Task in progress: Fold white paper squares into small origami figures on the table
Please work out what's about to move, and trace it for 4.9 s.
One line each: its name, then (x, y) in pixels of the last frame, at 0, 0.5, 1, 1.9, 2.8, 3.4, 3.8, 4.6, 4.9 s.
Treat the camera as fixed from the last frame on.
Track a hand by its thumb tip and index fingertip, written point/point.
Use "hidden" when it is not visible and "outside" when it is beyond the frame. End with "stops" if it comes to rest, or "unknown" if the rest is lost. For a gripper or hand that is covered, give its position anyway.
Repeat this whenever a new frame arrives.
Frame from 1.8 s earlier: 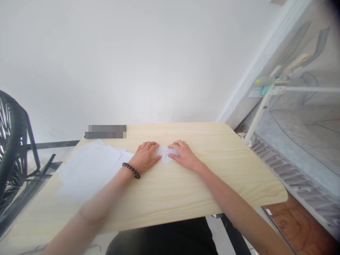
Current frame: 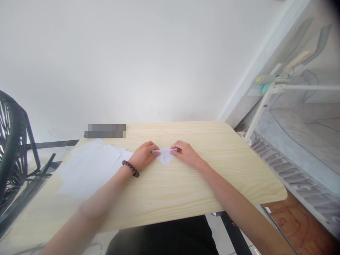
folded white origami paper: (165, 154) (164, 149) stops
left hand: (159, 152)/(159, 152) (157, 147)/(158, 144) (158, 149)/(160, 146) (158, 149)/(161, 150) (157, 150)/(162, 147) (158, 150)/(161, 148) (154, 142)/(161, 148) (160, 147)/(160, 147) (160, 149)/(159, 142)
right hand: (172, 152)/(171, 151) (173, 146)/(171, 143) (172, 147)/(169, 146) stops

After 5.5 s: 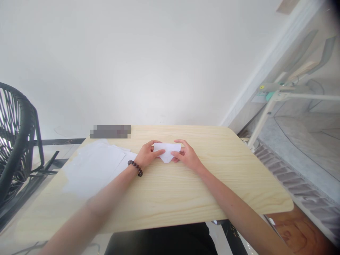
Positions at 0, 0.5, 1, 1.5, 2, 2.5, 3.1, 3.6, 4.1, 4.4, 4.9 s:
left hand: (165, 151)/(162, 144) (167, 155)/(166, 154) (166, 155)/(164, 153) (166, 156)/(165, 150) (165, 156)/(166, 150) (166, 158)/(167, 149) (164, 159)/(170, 151) (168, 157)/(168, 154) (166, 157)/(167, 155) (166, 156)/(169, 151) (167, 157)/(167, 154)
right hand: (173, 154)/(175, 142) (174, 153)/(174, 151) (173, 155)/(173, 153) (173, 155)/(173, 149) (175, 156)/(173, 147) stops

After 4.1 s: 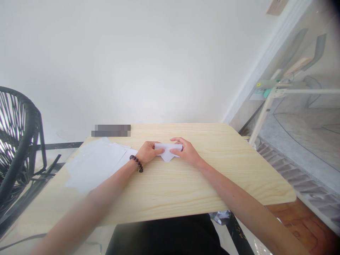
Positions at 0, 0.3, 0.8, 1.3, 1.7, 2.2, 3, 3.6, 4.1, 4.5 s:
left hand: (166, 151)/(166, 149) (166, 150)/(168, 146) (167, 151)/(167, 149) (165, 150)/(165, 148) (162, 152)/(167, 145) (165, 149)/(165, 143) (158, 149)/(165, 147) (164, 154)/(168, 149) stops
right hand: (172, 152)/(171, 141) (177, 150)/(173, 139) (176, 151)/(172, 140) (175, 150)/(172, 139) (181, 153)/(174, 140) (176, 150)/(176, 149) (182, 148)/(175, 149) (176, 155)/(173, 150) (176, 150)/(173, 149) (176, 150)/(171, 151)

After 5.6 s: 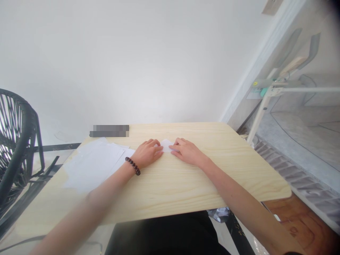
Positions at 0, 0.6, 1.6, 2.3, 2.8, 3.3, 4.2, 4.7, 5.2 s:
left hand: (162, 152)/(164, 150) (162, 149)/(164, 150) (161, 147)/(161, 149) (160, 147)/(160, 147) (160, 147)/(163, 145) (159, 148)/(168, 151) (156, 149)/(158, 152) (159, 151)/(163, 147) (159, 148)/(162, 148)
right hand: (173, 152)/(169, 149) (174, 145)/(174, 148) (173, 147)/(170, 148) (173, 147)/(171, 146) (173, 147)/(171, 145) stops

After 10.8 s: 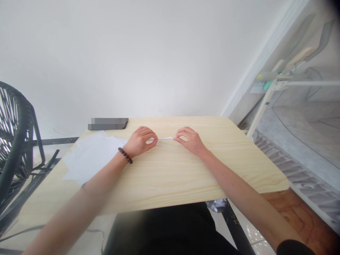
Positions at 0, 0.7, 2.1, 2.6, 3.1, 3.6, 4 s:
right hand: (177, 139)/(176, 139) (169, 144)/(170, 143) (172, 144)/(171, 146) (170, 143)/(169, 139) (168, 144)/(167, 143) (172, 140)/(170, 141) (172, 137)/(169, 140)

